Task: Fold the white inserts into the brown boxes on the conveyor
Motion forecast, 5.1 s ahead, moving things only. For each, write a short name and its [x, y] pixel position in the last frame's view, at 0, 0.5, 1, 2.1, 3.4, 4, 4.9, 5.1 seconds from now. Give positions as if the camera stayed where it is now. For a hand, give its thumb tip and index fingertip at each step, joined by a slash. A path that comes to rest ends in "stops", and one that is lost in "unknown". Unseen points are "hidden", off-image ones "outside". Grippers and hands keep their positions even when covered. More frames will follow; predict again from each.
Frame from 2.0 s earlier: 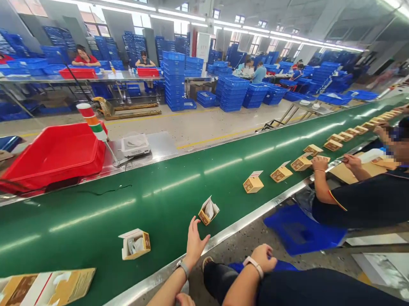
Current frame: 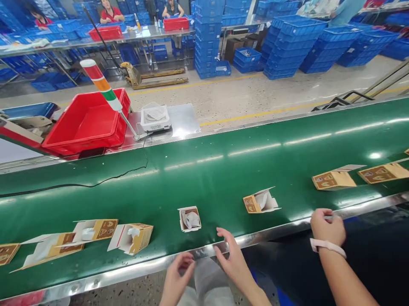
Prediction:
brown box with white insert: [190, 219] [201, 213] [220, 222] [229, 220] [232, 222] [236, 221] [243, 226] [273, 217]
left hand: [197, 262]/[196, 258] [201, 216]/[194, 204] [209, 221]/[209, 203] [221, 221]/[223, 215] unknown
right hand: [219, 247]/[216, 235] [205, 217]/[216, 202] [223, 225]/[226, 210] [231, 230]/[226, 223] [254, 224]/[260, 218] [258, 220]/[256, 209] [259, 246]/[262, 215] [280, 227]/[285, 205]

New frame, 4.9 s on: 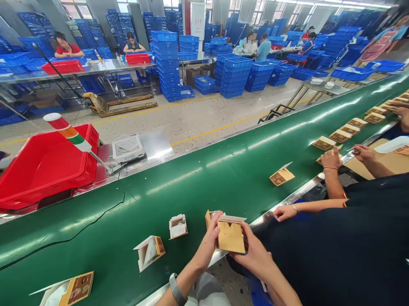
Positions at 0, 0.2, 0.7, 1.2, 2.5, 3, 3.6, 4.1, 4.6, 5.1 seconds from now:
brown box with white insert: [231, 235] [254, 219] [278, 183] stops
brown box with white insert: [211, 218] [211, 218] [223, 209] [250, 220] [238, 212] [252, 206] [262, 200] [267, 196] [280, 172] [280, 172]
brown box with white insert: [178, 226] [178, 226] [178, 226] [178, 226] [178, 226] [178, 226] [178, 226] [178, 226] [261, 181] [273, 172]
right hand: [235, 250]/[234, 222] [250, 228]/[251, 208] [250, 209]/[256, 196] [251, 225]/[249, 222] [247, 236]/[245, 225] [253, 218]/[251, 221] [257, 209]/[256, 204] [259, 215]/[259, 195] [271, 199]/[277, 187] [265, 203]/[268, 190]

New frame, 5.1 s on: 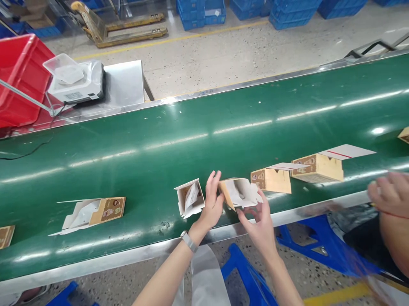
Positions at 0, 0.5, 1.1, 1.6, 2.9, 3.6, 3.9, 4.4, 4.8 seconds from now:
brown box with white insert: [240, 193] [236, 187] [240, 186] [249, 184] [396, 151] stops
brown box with white insert: [190, 197] [190, 197] [190, 197] [190, 197] [240, 176] [240, 175] [251, 174] [265, 174] [276, 170]
left hand: [222, 190]/[220, 173] [237, 215]/[229, 196] [238, 202]/[241, 190] [248, 184]/[235, 169] [231, 194]/[228, 181] [240, 189]/[239, 184] [245, 187]/[233, 168] [256, 186]/[259, 175] [269, 176]/[272, 174]
right hand: [236, 210]/[252, 190] [237, 205]/[247, 187] [241, 204]/[246, 191] [261, 184]/[270, 179] [233, 196]/[248, 181] [241, 190]/[249, 176] [251, 190]/[258, 178] [256, 190]/[275, 173] [276, 179]/[270, 173]

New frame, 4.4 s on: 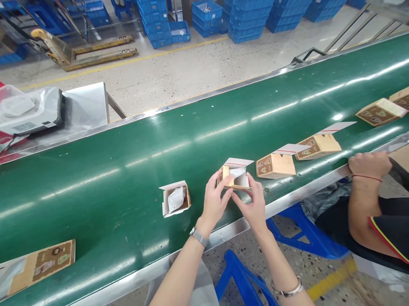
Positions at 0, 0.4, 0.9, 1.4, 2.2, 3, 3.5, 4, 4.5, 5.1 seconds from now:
brown box with white insert: [235, 176] [244, 170] [252, 163] [267, 156] [315, 139] stops
brown box with white insert: [176, 198] [176, 198] [176, 198] [176, 198] [240, 164] [198, 186] [218, 176] [230, 170] [245, 162] [245, 162]
brown box with white insert: [37, 266] [37, 266] [37, 266] [37, 266] [37, 266] [37, 266] [37, 266] [37, 266] [37, 266] [176, 203]
left hand: [232, 188]/[233, 177] [241, 177]/[244, 174] [248, 166]/[242, 152] [258, 157]/[257, 149] [229, 188]/[218, 176] [209, 186]/[209, 185] [217, 179]/[209, 172] [227, 170]/[217, 165] [220, 222]/[213, 216] [193, 220]/[188, 208]
right hand: [233, 191]/[246, 173] [247, 178]/[243, 173] [254, 164]/[257, 158] [266, 159]/[266, 157] [233, 189]/[235, 168] [216, 179]/[218, 179] [220, 175]/[220, 167] [230, 170]/[227, 163] [253, 181]/[253, 168] [203, 214]/[202, 192]

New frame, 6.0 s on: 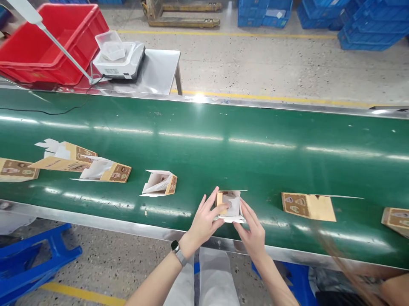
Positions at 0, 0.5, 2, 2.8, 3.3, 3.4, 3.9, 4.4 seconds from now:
brown box with white insert: [229, 205] [251, 208] [308, 209] [367, 223] stops
brown box with white insert: [160, 184] [160, 184] [160, 184] [160, 184] [242, 193] [245, 195] [261, 196] [275, 198]
left hand: [223, 216]/[229, 207] [242, 225]/[247, 205] [273, 205]/[259, 179] [263, 237]/[268, 236] [237, 207]/[245, 199] [240, 207]/[245, 199] [257, 197]/[243, 180] [270, 202]/[259, 181]
right hand: [235, 218]/[240, 203] [244, 224]/[255, 207] [287, 211]/[291, 203] [300, 226]/[307, 216] [247, 208]/[253, 195] [250, 209]/[253, 198] [262, 197]/[270, 188] [275, 196]/[277, 189]

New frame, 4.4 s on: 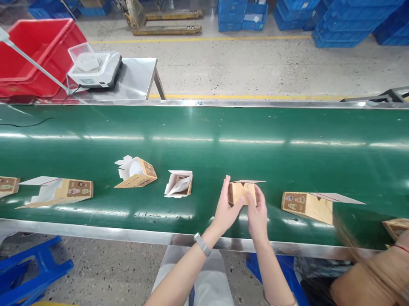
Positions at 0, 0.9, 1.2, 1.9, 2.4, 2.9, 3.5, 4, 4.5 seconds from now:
brown box with white insert: [242, 193] [257, 197] stops
brown box with white insert: [179, 184] [206, 187] [210, 188] [217, 188] [239, 184] [254, 185] [275, 184] [285, 190] [285, 190]
brown box with white insert: [136, 173] [136, 173] [136, 173] [136, 173] [136, 173] [136, 173] [136, 173] [221, 176] hidden
left hand: [241, 197]/[232, 178] [199, 198]/[204, 186] [205, 198]/[209, 186] [215, 196]/[218, 186] [234, 184]/[230, 173] [248, 184]/[245, 171] [269, 192]/[259, 173] [217, 197]/[211, 179] [211, 217]/[210, 205]
right hand: [248, 191]/[252, 185] [205, 199]/[210, 182] [211, 199]/[213, 182] [224, 196]/[222, 188] [244, 183]/[246, 177] [254, 182]/[258, 175] [283, 190]/[282, 181] [220, 193]/[228, 174] unknown

